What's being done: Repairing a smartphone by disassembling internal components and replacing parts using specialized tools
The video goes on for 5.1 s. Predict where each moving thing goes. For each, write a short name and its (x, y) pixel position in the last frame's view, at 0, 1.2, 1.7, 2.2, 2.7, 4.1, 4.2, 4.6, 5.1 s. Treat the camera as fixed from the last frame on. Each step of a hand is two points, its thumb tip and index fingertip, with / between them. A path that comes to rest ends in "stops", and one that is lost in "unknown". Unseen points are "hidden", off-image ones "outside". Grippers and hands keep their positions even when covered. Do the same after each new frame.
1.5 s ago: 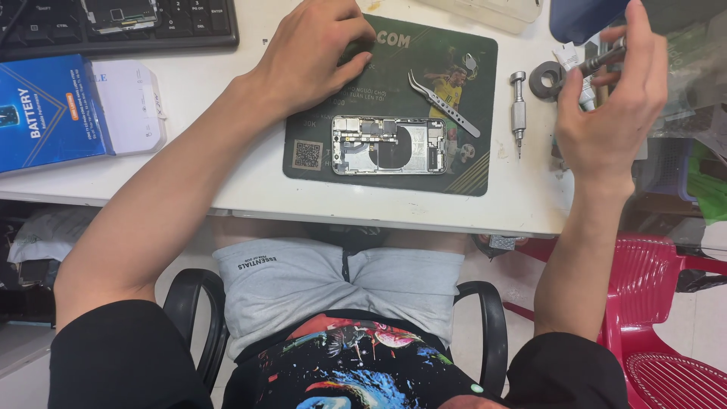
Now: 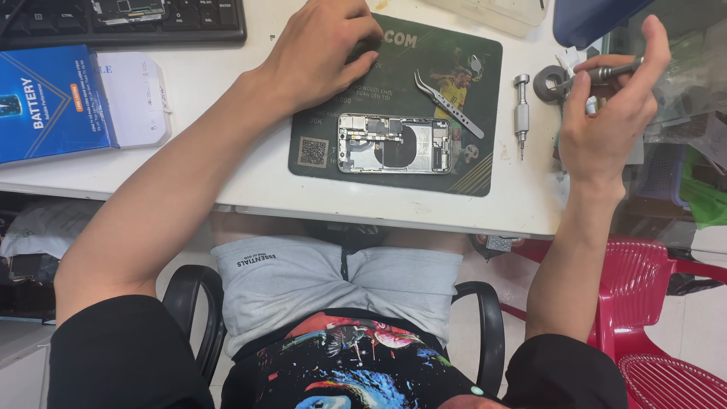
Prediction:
silver precision screwdriver: (595, 76) (428, 20) (425, 17) (426, 20) (428, 19) (445, 15) (455, 15) (482, 63) (502, 61)
right hand: (589, 76)/(645, 21) (422, 11)/outside (420, 9)/outside (423, 8)/outside (425, 7)/(452, 1) (439, 4)/(466, 3) outside/(481, 18) (478, 63)/(486, 6) (503, 41)/outside

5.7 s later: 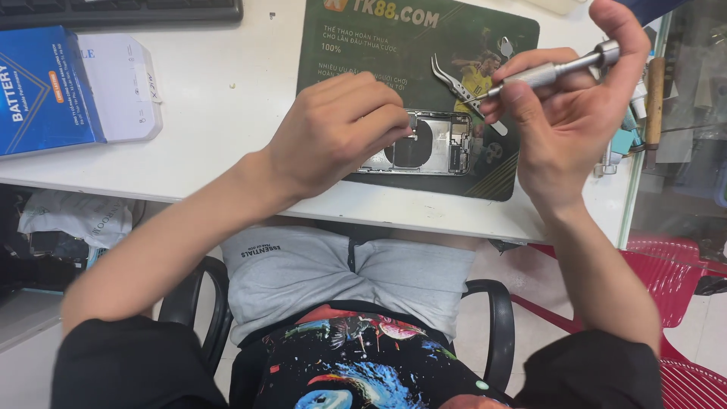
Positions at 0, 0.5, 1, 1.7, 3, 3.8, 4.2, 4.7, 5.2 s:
silver precision screwdriver: (540, 76) (504, 71) (495, 68) (482, 72) (542, 60) stops
curved metal tweezers: (466, 95) (466, 95) (466, 95) (466, 95) (461, 102) (448, 100) (446, 99) (441, 93) (442, 88)
left hand: (415, 120)/(397, 123) (428, 117)/(422, 111) (415, 120)/(424, 104) (401, 116)/(408, 102) (388, 181)/(404, 107) (387, 182)/(404, 107) (388, 182)/(403, 108) (388, 183)/(402, 109) (388, 184)/(397, 122)
right hand: (507, 75)/(590, 21) (472, 70)/(534, 27) (460, 79)/(519, 33) (455, 92)/(509, 59) (478, 112)/(454, 92) (480, 105)/(448, 105) (477, 106)/(450, 106) (467, 109)/(445, 105) (468, 110)/(446, 105)

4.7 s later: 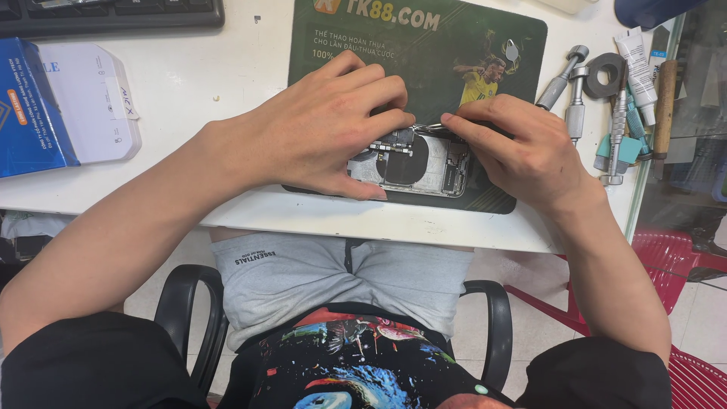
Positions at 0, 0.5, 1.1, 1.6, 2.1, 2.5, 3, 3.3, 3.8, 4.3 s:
silver precision screwdriver: (575, 116) (575, 116) (575, 116) (575, 116) (575, 116) (575, 116) (631, 123) (667, 143) (501, 131) (474, 131)
curved metal tweezers: (445, 126) (447, 126) (529, 94) (588, 169) (582, 157) stops
left hand: (385, 199)/(400, 122) (386, 201)/(394, 137) (384, 201)/(388, 139) (380, 197)/(397, 128) (381, 197)/(403, 121) (379, 199)/(405, 121) (381, 198)/(406, 122) (382, 197)/(408, 122) (382, 199)/(399, 132) (384, 199)/(392, 134)
right hand: (469, 122)/(446, 118) (470, 123)/(447, 118) (516, 102)/(539, 87) (564, 158)/(597, 148) (606, 116)/(629, 107) (579, 100)/(599, 89) (621, 107)/(632, 102) (631, 112)/(653, 125) (475, 119)/(532, 85) (461, 117)/(511, 94)

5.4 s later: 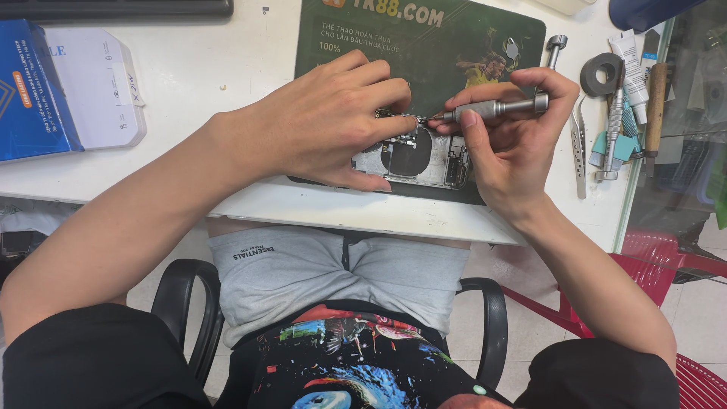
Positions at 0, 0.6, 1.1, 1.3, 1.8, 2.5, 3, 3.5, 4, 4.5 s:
silver precision screwdriver: (482, 110) (482, 115) (488, 104) (489, 97) (489, 93) (492, 90) (493, 91) (493, 90) (496, 96) (486, 100)
left hand: (386, 191)/(395, 127) (388, 191)/(394, 127) (417, 150)/(413, 104) (421, 122)/(413, 114) (416, 104)/(417, 113) (412, 103)/(417, 112) (410, 105)/(414, 116) (409, 106)/(412, 115) (416, 118)/(412, 115) (403, 157)/(413, 120)
right hand: (468, 111)/(514, 88) (467, 116)/(515, 94) (479, 102)/(524, 79) (483, 95)/(525, 71) (481, 90)/(523, 67) (484, 85)/(522, 67) (483, 85)/(520, 67) (481, 85)/(520, 68) (482, 84)/(528, 60) (469, 89)/(517, 61)

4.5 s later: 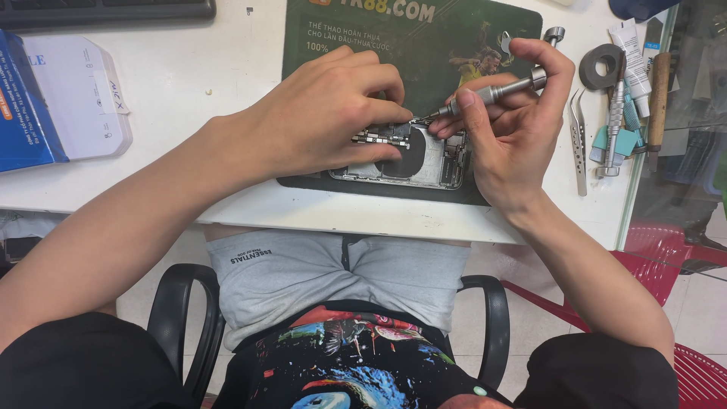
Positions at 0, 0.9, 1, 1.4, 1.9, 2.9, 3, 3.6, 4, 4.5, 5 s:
silver precision screwdriver: (477, 99) (476, 101) (475, 106) (459, 113) (479, 97) (489, 92) (487, 92) (485, 92) (482, 92) (494, 102) (468, 91)
left hand: (396, 157)/(406, 119) (401, 145)/(393, 130) (401, 145)/(394, 130) (398, 135)/(396, 128) (397, 130)/(397, 128) (420, 121)/(414, 114) (421, 121)/(415, 115) (409, 109)/(409, 117) (409, 110)/(408, 115) (396, 186)/(407, 100) (393, 185)/(390, 123)
right hand: (461, 86)/(510, 56) (458, 96)/(509, 64) (456, 105)/(504, 73) (442, 119)/(476, 79) (459, 99)/(511, 47) (476, 93)/(537, 53) (475, 92)/(535, 52) (473, 93)/(533, 50) (470, 91)/(529, 48) (474, 106)/(557, 55) (452, 100)/(513, 45)

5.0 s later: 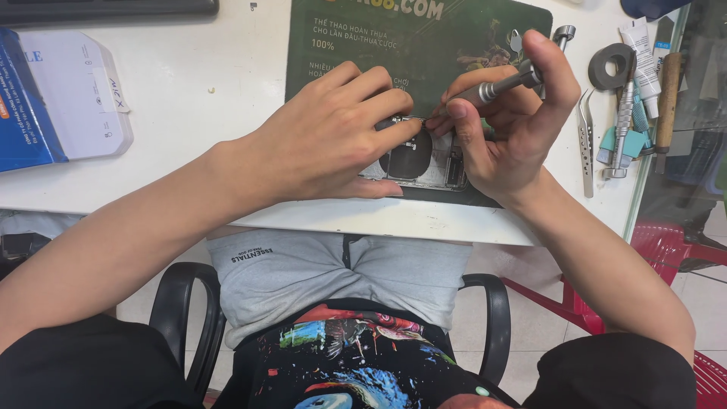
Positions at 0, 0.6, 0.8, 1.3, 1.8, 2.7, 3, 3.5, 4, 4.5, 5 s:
silver precision screwdriver: (479, 94) (472, 99) (469, 102) (456, 108) (456, 112) (455, 108) (459, 106) (459, 106) (460, 96) (459, 97) (548, 54)
left hand: (399, 187)/(397, 125) (398, 191)/(395, 124) (397, 192)/(395, 125) (400, 189)/(397, 122) (400, 190)/(395, 124) (400, 189)/(408, 123) (399, 186)/(388, 123) (397, 184)/(380, 128) (361, 195)/(372, 109) (359, 192)/(375, 107) (362, 193)/(378, 98)
right hand: (462, 102)/(530, 47) (454, 106)/(511, 60) (451, 109)/(504, 66) (455, 116)/(475, 79) (438, 100)/(453, 101) (433, 117)/(437, 102) (435, 107)/(447, 98) (441, 117)/(436, 91) (430, 110)/(440, 77) (432, 101)/(437, 80) (548, 77)/(545, 64)

